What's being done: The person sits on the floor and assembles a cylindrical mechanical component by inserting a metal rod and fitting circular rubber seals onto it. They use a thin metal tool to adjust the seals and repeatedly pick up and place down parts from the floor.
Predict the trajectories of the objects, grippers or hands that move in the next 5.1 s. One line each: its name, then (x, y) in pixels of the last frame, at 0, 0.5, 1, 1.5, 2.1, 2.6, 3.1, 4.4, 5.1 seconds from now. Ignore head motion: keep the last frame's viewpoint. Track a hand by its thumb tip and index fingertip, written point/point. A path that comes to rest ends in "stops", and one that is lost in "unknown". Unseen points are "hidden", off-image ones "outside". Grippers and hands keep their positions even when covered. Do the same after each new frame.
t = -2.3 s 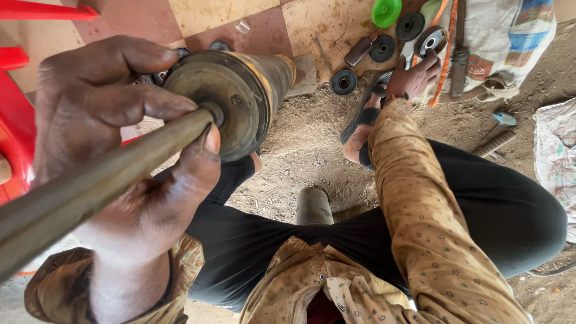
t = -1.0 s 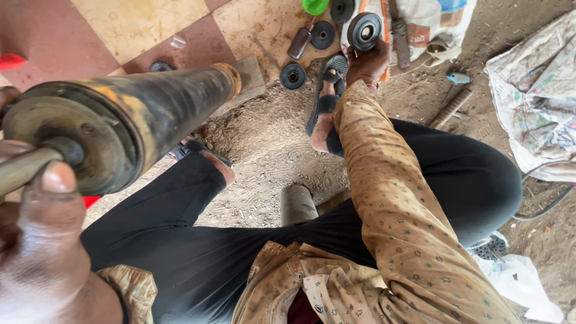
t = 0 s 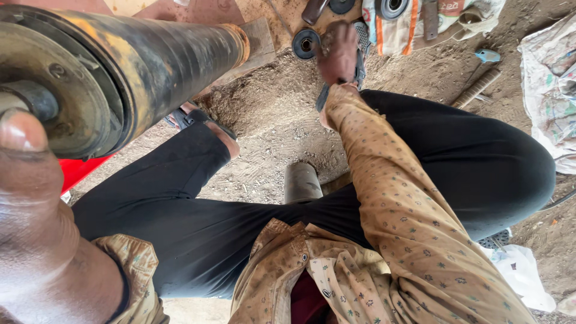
metal shock absorber cylinder with rod: (99, 79) (100, 74) (75, 62) (65, 78) (59, 90) (70, 90) (74, 89) (78, 55) (76, 95)
flat black rubber seal disc: (306, 43) (303, 36) outside (352, 64) (400, 217) (440, 309) (303, 96) outside outside
left hand: (92, 117)/(58, 106) (90, 117)/(53, 109) (31, 87)/outside (37, 56)/outside (17, 52)/outside (31, 50)/outside (33, 50)/outside (58, 80)/(5, 53) (58, 69)/outside
right hand: (310, 31)/(329, 6) (296, 51)/(299, 26) outside (312, 94)/(361, 117) (331, 184)/(449, 250) (350, 229)/(497, 297) (284, 90)/(309, 65) outside outside

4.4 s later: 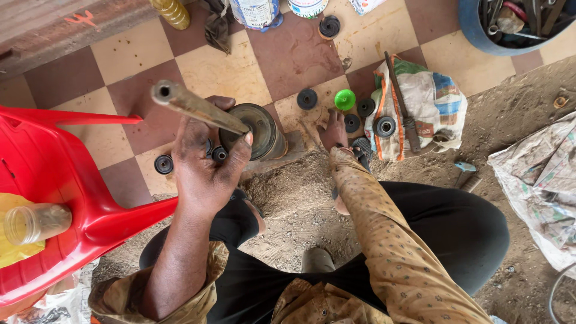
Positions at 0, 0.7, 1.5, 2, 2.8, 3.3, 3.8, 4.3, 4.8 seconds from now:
metal shock absorber cylinder with rod: (253, 132) (250, 148) (241, 169) stops
thick round metal guide bushing: (385, 127) (385, 127) (385, 127) (385, 127) (385, 127) (385, 127) (385, 127) (376, 145) (383, 131)
left hand: (247, 139)/(235, 129) (249, 135)/(227, 122) outside/(303, 315) outside (36, 251)/(25, 239) (69, 295)/(49, 307) (131, 296)/(127, 297) (267, 163)/(270, 159) (189, 206)/(188, 200)
right hand: (312, 120)/(328, 96) (343, 83)/(341, 71) (305, 131)/(289, 103) (357, 103)/(361, 94) unknown

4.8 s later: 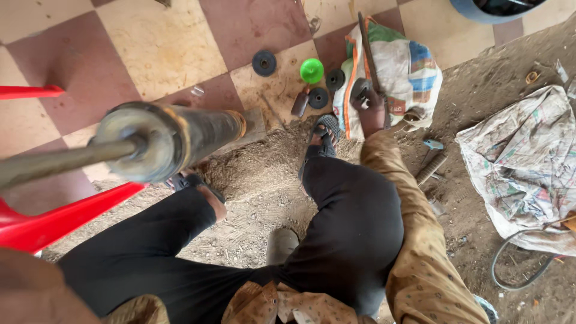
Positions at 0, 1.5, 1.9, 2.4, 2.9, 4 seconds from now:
metal shock absorber cylinder with rod: (162, 140) (162, 140) (162, 140) (162, 140) (162, 140) (182, 86)
left hand: (67, 204)/(68, 194) (83, 229)/(58, 217) (108, 221)/(84, 212) (211, 230)/(173, 193) (212, 219)/(182, 187) (214, 121)/(98, 49)
right hand: (354, 96)/(362, 82) (393, 97)/(287, 60) (395, 117)/(306, 66) (244, 185)/(255, 187) (244, 175)/(246, 212) unknown

